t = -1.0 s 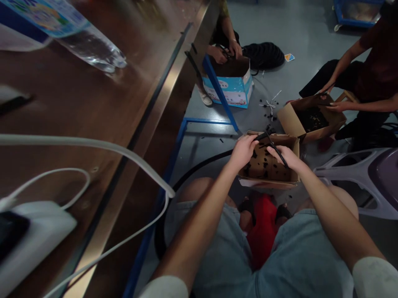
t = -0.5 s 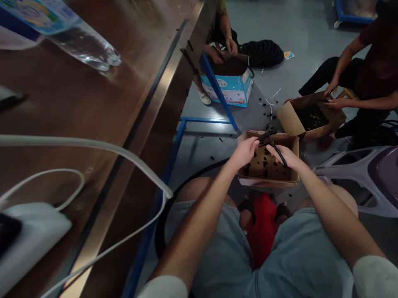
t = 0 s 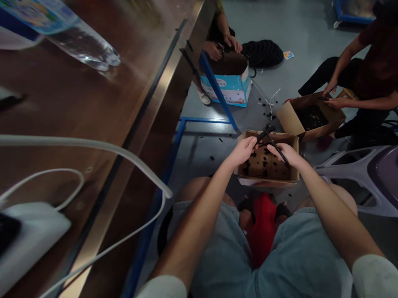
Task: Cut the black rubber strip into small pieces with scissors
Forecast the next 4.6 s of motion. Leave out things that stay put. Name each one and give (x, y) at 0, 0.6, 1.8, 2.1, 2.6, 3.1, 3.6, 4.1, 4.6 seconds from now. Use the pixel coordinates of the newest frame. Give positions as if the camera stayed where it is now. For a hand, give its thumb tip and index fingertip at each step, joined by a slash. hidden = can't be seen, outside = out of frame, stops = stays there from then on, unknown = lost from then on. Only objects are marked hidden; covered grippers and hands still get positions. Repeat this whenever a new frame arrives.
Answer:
left hand: (258, 138)/(260, 146) (258, 138)/(255, 140) (257, 142)/(258, 138) (257, 141)/(259, 137) (256, 139)/(259, 138) (256, 139)/(255, 140) stops

